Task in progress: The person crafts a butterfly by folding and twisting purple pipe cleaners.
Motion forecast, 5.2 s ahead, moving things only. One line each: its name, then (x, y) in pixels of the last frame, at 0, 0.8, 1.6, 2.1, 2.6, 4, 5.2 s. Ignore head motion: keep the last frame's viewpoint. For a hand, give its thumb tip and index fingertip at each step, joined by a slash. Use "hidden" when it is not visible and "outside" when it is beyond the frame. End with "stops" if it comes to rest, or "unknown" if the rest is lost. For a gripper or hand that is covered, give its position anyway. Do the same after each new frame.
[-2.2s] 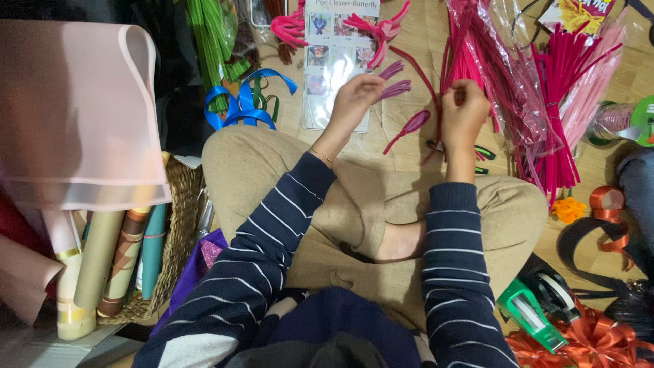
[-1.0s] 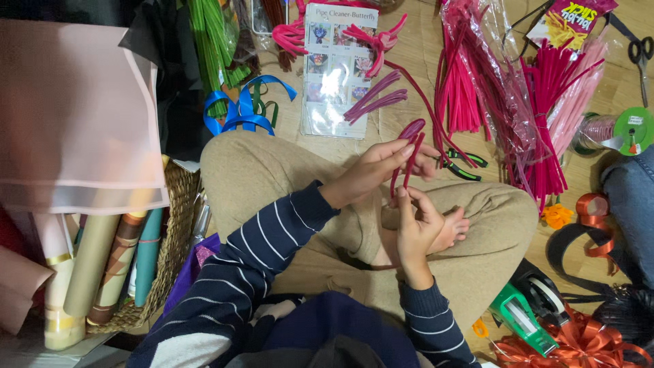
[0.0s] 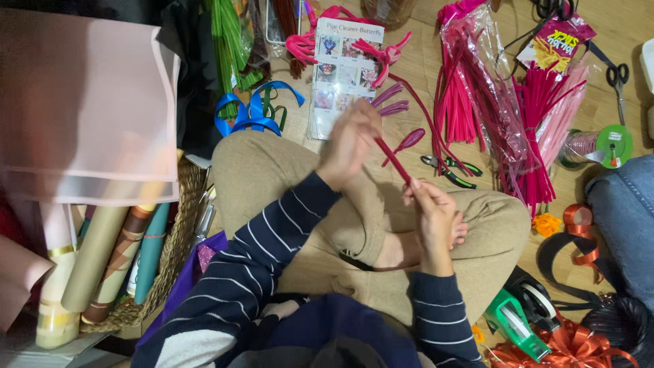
dark red pipe cleaner: (393, 162) (379, 89) (371, 85) (387, 105) (387, 95) (398, 159) (411, 162)
short purple pipe cleaner: hidden hidden (373, 129) (397, 129) (408, 124) (417, 179) (428, 172)
short purple pipe cleaner: hidden hidden (364, 136) (377, 152) (400, 140) stops
left hand: (365, 107)/(371, 112) (380, 100)/(386, 94) (363, 96)/(376, 91) (397, 123)/(397, 115) (385, 103)/(392, 113) (408, 169)/(407, 179) (416, 160)/(422, 168)
right hand: (414, 182)/(404, 190) (433, 112)/(430, 108) (395, 119)/(393, 115) (380, 136)/(386, 136) (417, 144)/(412, 144) (413, 193)/(425, 162) (432, 182)/(448, 179)

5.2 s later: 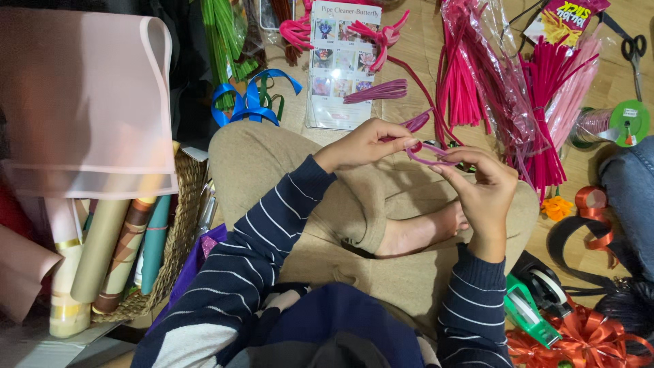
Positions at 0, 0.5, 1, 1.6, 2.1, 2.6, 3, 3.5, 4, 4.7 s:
dark red pipe cleaner: (407, 145) (408, 151) (422, 168) (414, 181) hidden hidden hidden hidden (363, 88) (385, 107)
short purple pipe cleaner: (424, 155) (424, 162) (447, 172) (443, 186) (432, 186) (428, 193) (428, 187) (427, 178) (394, 70) (417, 98)
short purple pipe cleaner: (406, 123) (406, 123) (406, 123) (406, 123) (406, 123) (406, 123) (406, 123) (406, 123) (386, 125) (420, 148)
left hand: (412, 143)/(418, 151) (411, 148)/(421, 153) (412, 170)/(413, 173) (429, 194)/(434, 195) (427, 184)/(424, 199) (421, 197)/(423, 217) (422, 191)/(423, 207) (420, 178)/(421, 195) (368, 90)/(383, 87) (390, 114)/(396, 109)
right hand: (429, 165)/(445, 161) (429, 169)/(444, 168) (466, 178)/(479, 181) (460, 197)/(464, 188) (442, 192)/(438, 167) (444, 202)/(436, 190) (443, 192)/(434, 183) (441, 182)/(437, 178) (402, 124)/(400, 113) (428, 166)/(432, 172)

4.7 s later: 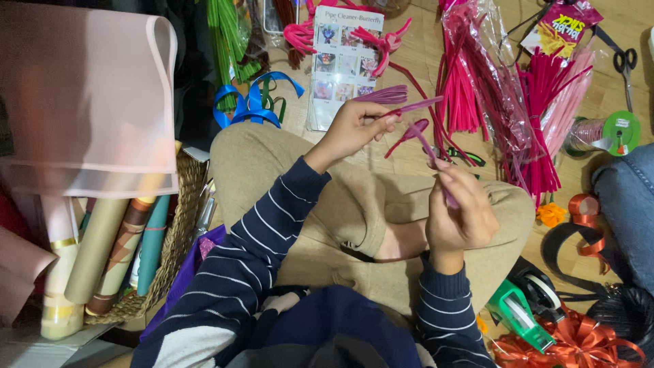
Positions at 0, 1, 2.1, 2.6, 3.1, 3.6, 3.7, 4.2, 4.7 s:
dark red pipe cleaner: (389, 112) (400, 143) (413, 185) (420, 182) (411, 177) (419, 179) (418, 181) (416, 178) hidden
short purple pipe cleaner: (421, 104) (437, 140) (440, 173) (445, 177) (447, 176) (451, 175) (453, 175) (458, 178) (448, 192)
short purple pipe cleaner: (429, 153) (414, 132) (432, 191) (442, 186) (443, 185) (443, 184) (445, 185) (450, 191) (443, 204)
left hand: (394, 119)/(400, 115) (409, 151)/(420, 145) (419, 190)/(430, 192) (421, 182)/(443, 177) (428, 189)/(445, 176) (439, 193)/(445, 171) (440, 191)/(447, 173) (437, 186)/(451, 172) (439, 178)/(448, 184)
right hand: (434, 171)/(438, 176) (408, 163)/(406, 165) (451, 176)/(446, 176) (476, 177)/(467, 174) (465, 179)/(480, 175) (477, 170)/(489, 174) (481, 169)/(491, 174) (476, 180)/(496, 166) (463, 196)/(477, 191)

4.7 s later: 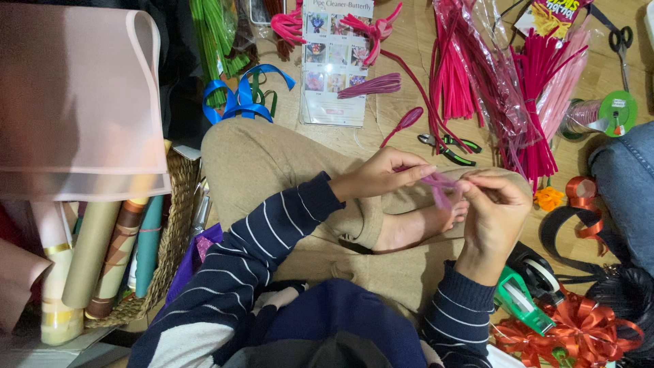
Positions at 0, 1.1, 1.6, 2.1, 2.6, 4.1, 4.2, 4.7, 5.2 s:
dark red pipe cleaner: hidden (395, 163) (400, 170) (405, 180) (411, 191) (404, 170) (403, 171) (413, 139) (402, 113)
short purple pipe cleaner: (445, 181) (441, 169) (438, 173) (443, 185) (461, 193) (426, 187) (426, 192) (433, 184) (407, 178)
short purple pipe cleaner: (439, 194) (430, 180) (434, 190) (445, 193) (434, 204) (428, 198) (430, 209) (432, 196) (401, 184)
left hand: (435, 167)/(444, 174) (426, 152)/(435, 153) (428, 161)/(439, 162) (421, 185)/(444, 184) (435, 197)/(447, 192) (418, 181)/(423, 180) (418, 184)/(422, 185) (400, 127)/(377, 133) (419, 158)/(419, 154)
right hand: (460, 184)/(474, 179) (438, 177)/(458, 184) (445, 174)/(466, 184) (458, 177)/(510, 163) (491, 190)/(538, 181) (420, 193)/(407, 194) (415, 193)/(411, 212) (429, 184)/(412, 192) (410, 169)/(399, 184)

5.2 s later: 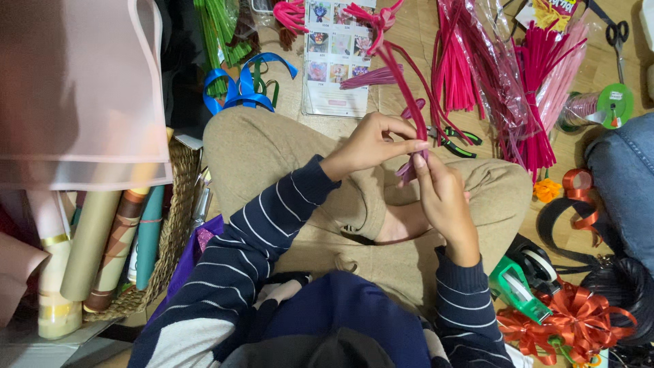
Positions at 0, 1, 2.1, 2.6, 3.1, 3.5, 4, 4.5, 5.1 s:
dark red pipe cleaner: (409, 100) (429, 105) (420, 90) (426, 92) (431, 89) (435, 91) (420, 81) (408, 77) (422, 85)
short purple pipe cleaner: (413, 166) (403, 160) (423, 156) (420, 156) (402, 153) (409, 156) (417, 148) stops
short purple pipe cleaner: (407, 172) (397, 166) (417, 157) (400, 157) (396, 160) (403, 166) (404, 153) (404, 151) (405, 161)
left hand: (425, 146)/(425, 142) (420, 143)/(420, 139) (421, 139)/(419, 134) (412, 136)/(414, 129) (416, 140)/(416, 129) (422, 139)/(429, 138) (418, 131)/(420, 125) (421, 129)/(422, 129) (419, 138)/(423, 134)
right hand: (417, 156)/(404, 172) (412, 156)/(395, 166) (411, 155)/(409, 158) (408, 172)/(414, 142) (398, 146)/(384, 153) (403, 148)/(392, 149) (407, 149)/(398, 143) (406, 155)/(395, 154) (403, 140)/(388, 166)

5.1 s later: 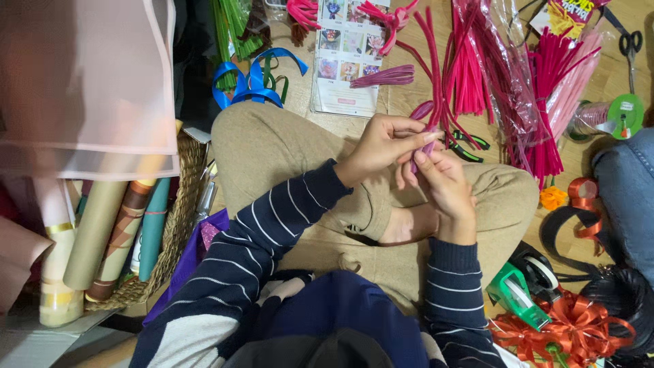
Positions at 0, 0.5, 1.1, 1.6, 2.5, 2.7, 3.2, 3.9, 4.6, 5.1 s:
dark red pipe cleaner: (437, 87) (444, 91) (465, 173) (465, 168) (432, 131) (446, 127) (460, 103) (434, 148) (436, 139) (433, 134)
short purple pipe cleaner: (425, 152) (417, 158) (424, 177) (429, 168) (420, 158) (422, 156) (420, 160) (418, 165) (428, 158) (420, 157)
short purple pipe cleaner: (416, 163) (406, 166) (405, 182) (409, 160) (409, 156) (411, 154) (411, 160) (411, 169) (421, 162) (416, 161)
left hand: (431, 140)/(435, 137) (433, 139)/(442, 142) (433, 183)/(435, 195) (427, 172)/(417, 180) (424, 162)/(432, 169) (423, 162)/(428, 169) (436, 136)/(485, 144) (431, 160)/(435, 152) (439, 146)/(441, 138) (436, 135)/(435, 126)
right hand: (415, 142)/(398, 167) (403, 148)/(389, 166) (453, 177)/(446, 179) (446, 167)/(440, 162) (436, 158)/(432, 152) (434, 169)/(433, 158) (446, 164)/(441, 158) (446, 148)/(443, 141) (440, 148)/(446, 146) (430, 150)/(437, 146)

